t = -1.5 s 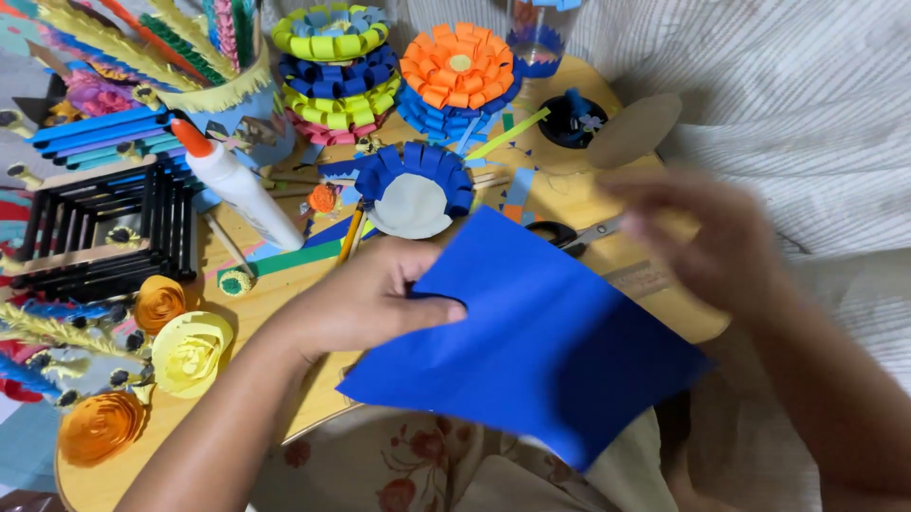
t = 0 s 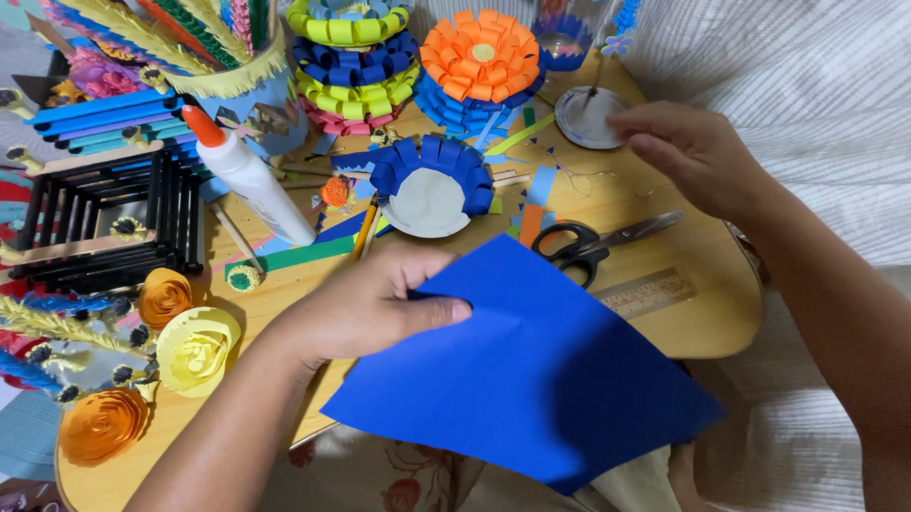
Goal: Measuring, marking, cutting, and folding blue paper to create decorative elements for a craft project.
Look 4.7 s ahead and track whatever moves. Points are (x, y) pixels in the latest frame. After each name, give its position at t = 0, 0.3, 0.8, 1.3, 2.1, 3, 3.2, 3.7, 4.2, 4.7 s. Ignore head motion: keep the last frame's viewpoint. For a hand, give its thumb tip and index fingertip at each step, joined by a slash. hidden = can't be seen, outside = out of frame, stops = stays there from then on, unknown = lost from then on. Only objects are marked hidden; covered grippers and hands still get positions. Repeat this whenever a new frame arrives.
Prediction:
blue paper sheet: (520, 367) (560, 286) (542, 177) (630, 167) (537, 294) (572, 232) (561, 247) (496, 266) stops
clear plastic ruler: (638, 296) (638, 296) (638, 296) (638, 296) hidden (478, 344) (287, 407) (518, 305) (519, 311) (514, 316)
yellow pencil: (362, 239) (362, 239) (362, 239) (362, 239) (362, 239) (362, 239) (362, 239) (362, 239) (362, 239) (304, 343)
black-handled scissors: (598, 245) (588, 257) (573, 278) (609, 250) (671, 203) stops
left hand: (470, 313)/(491, 300) (440, 229)/(453, 217) (537, 331)/(536, 300) (603, 241)/(612, 183) (408, 408)/(388, 386) (324, 382)/(353, 366) (93, 437)/(79, 409) (363, 358)/(383, 326) (294, 336)/(295, 318) (303, 362)/(296, 329)
right hand: (632, 139)/(612, 120) (626, 289)/(675, 293) (736, 128)/(691, 93) (777, 103)/(727, 57) (574, 370)/(524, 338) (634, 317)/(635, 315) (611, 344)/(564, 286) (495, 393)/(509, 343) (517, 374)/(523, 359) (513, 369)/(516, 364)

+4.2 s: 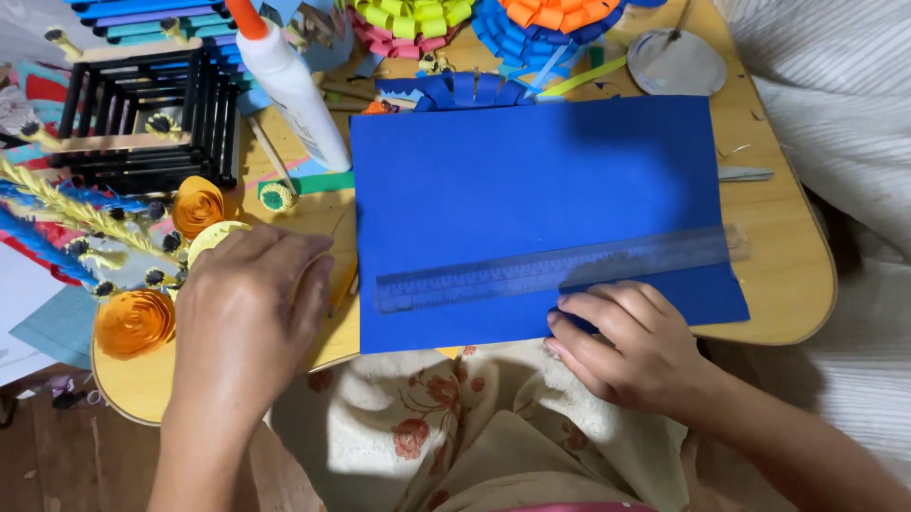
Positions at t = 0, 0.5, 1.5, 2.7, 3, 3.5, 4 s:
blue paper sheet: (541, 220) (541, 220) (536, 204) (554, 183) (546, 155) (534, 191) (543, 182)
clear plastic ruler: (558, 270) (553, 275) (560, 279) (550, 296) (553, 281) (538, 293) (542, 291)
yellow pencil: (343, 289) (336, 270) (417, 379) (443, 362) (445, 363) (437, 370) (434, 349)
left hand: (324, 263)/(327, 245) (330, 293)/(326, 259) (426, 309)/(439, 282) (466, 343)/(442, 274) (465, 342)/(441, 273) (450, 326)/(424, 301) (445, 309)/(421, 291)
right hand: (547, 335)/(555, 320) (545, 329)/(547, 325) (552, 337)/(547, 323) (740, 196)/(757, 196) (733, 162)/(745, 151) (710, 225)/(713, 202) (709, 245)/(706, 223)

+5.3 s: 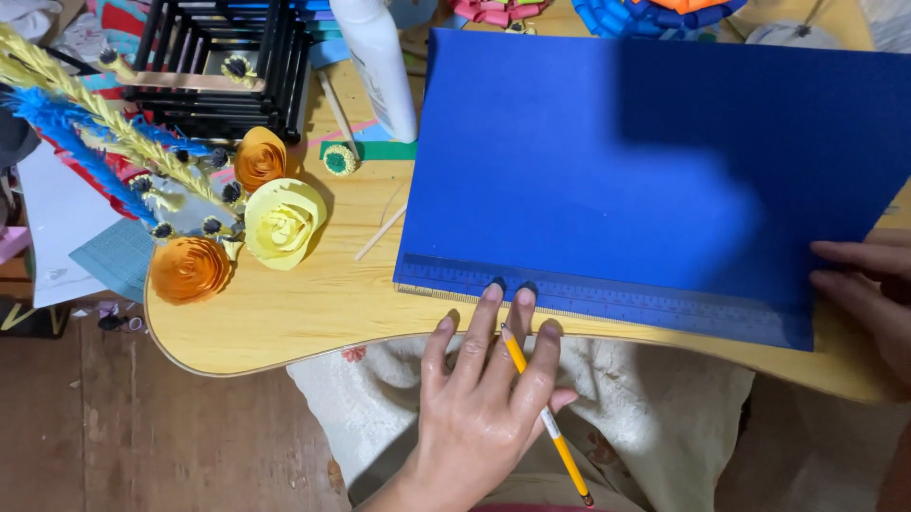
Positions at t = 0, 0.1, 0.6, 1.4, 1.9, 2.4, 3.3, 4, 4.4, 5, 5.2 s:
blue paper sheet: (641, 185) (638, 183) (636, 180) (613, 187) (612, 193) (611, 191) (612, 190) (633, 175) stops
yellow pencil: (547, 415) (546, 414) (541, 418) (534, 419) (531, 426) (532, 424) (413, 402) stops
left hand: (581, 392)/(550, 336) (581, 392)/(550, 335) (581, 395)/(546, 340) (567, 393)/(538, 338) (564, 401)/(534, 340) (566, 404)/(536, 343) (442, 370)/(407, 309) (446, 365)/(414, 307) stops
right hand: (822, 272)/(821, 245) (825, 272)/(823, 244) (827, 274)/(823, 244) (794, 270)/(823, 224) (587, 336)/(573, 281) (587, 335)/(573, 279) (593, 338)/(573, 292) (603, 337)/(585, 283) stops

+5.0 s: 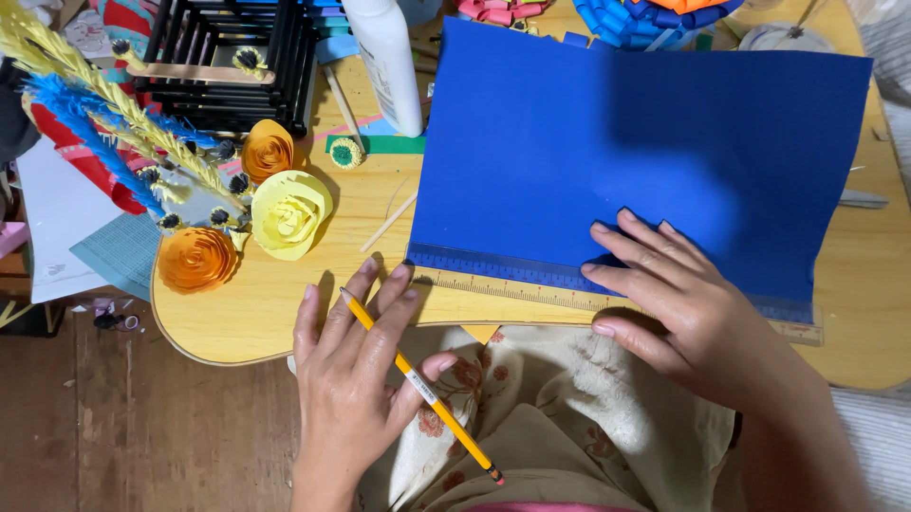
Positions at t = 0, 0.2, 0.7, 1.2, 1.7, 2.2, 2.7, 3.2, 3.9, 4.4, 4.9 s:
clear plastic ruler: (605, 289) (605, 289) (604, 288) (608, 286) (605, 293) (609, 293) (610, 292) (612, 293) (612, 295) (646, 304) (669, 308)
yellow pencil: (421, 385) (421, 384) (431, 388) (444, 370) (444, 359) (443, 359) (449, 357) (450, 358) (443, 340) (761, 164) (809, 183)
left hand: (451, 352)/(420, 296) (450, 351)/(419, 295) (465, 364)/(432, 297) (482, 349)/(436, 290) (496, 341)/(434, 298) (493, 341)/(430, 297) (500, 340)/(437, 299) (497, 335)/(438, 295) (508, 295)/(495, 233) (833, 260)/(828, 268) (849, 294)/(840, 288)
right hand: (603, 327)/(586, 275) (602, 327)/(586, 275) (600, 327)/(586, 278) (598, 324)/(587, 272) (593, 328)/(582, 276) (611, 308)/(589, 276) (609, 310)/(590, 278) (615, 310)/(597, 295) (575, 349)/(598, 289) (619, 348)/(605, 316) (628, 353)/(605, 330)

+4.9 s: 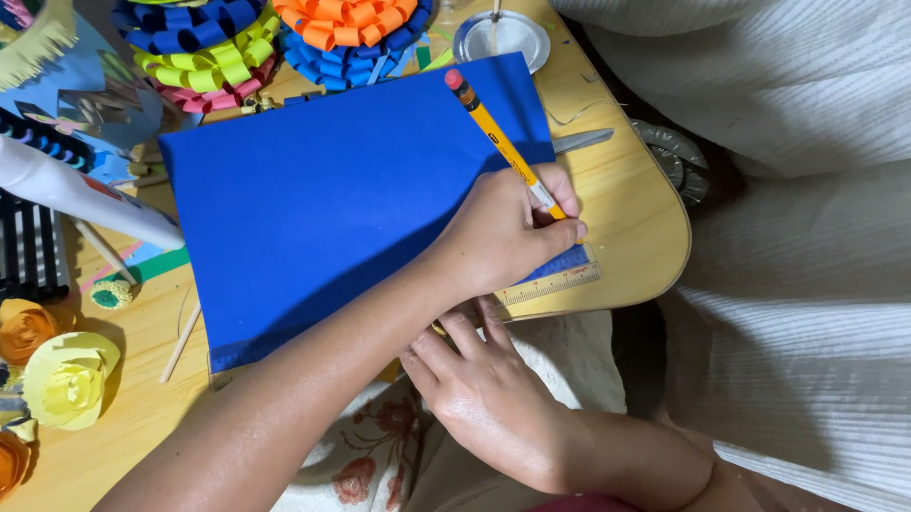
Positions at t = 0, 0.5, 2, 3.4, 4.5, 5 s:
blue paper sheet: (363, 206) (363, 206) (363, 206) (363, 206) (400, 230) (399, 225)
clear plastic ruler: (463, 299) (459, 302) (422, 318) (417, 328) (624, 207) (649, 210)
yellow pencil: (510, 151) (519, 157) (288, 227) (199, 295) hidden hidden
left hand: (585, 227)/(571, 227) (584, 230)/(573, 230) (343, 309)/(330, 313) (151, 382)/(119, 400) (377, 178)/(357, 105) (341, 149)/(365, 100)
right hand: (443, 356)/(415, 345) (443, 358)/(414, 342) (406, 360)/(387, 330) (422, 349)/(408, 338) (583, 162)/(578, 133) (614, 126)/(607, 98)

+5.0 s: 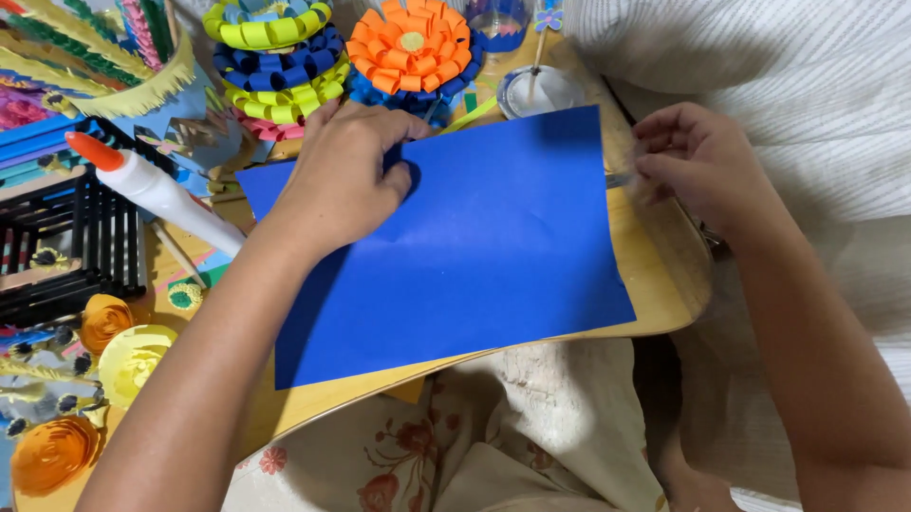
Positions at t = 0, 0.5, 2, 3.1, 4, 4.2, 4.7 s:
blue paper sheet: (448, 242) (415, 185) (462, 231) (341, 133) (389, 114) (371, 84) (406, 101)
clear plastic ruler: (672, 242) (652, 289) stops
black-handled scissors: (616, 181) hidden hidden (288, 316) (274, 377) (273, 369) (338, 381)
left hand: (403, 173)/(426, 132) (534, 91)/(533, 138) (416, 298)/(440, 275) (278, 370)/(264, 297) (295, 441)/(261, 370) (302, 435)/(259, 371) (353, 409)/(304, 329)
right hand: (642, 165)/(635, 140) (669, 185)/(584, 132) (555, 136)/(562, 90) (451, 146)/(476, 119) (467, 150)/(462, 76) (475, 90)/outside (513, 39)/outside

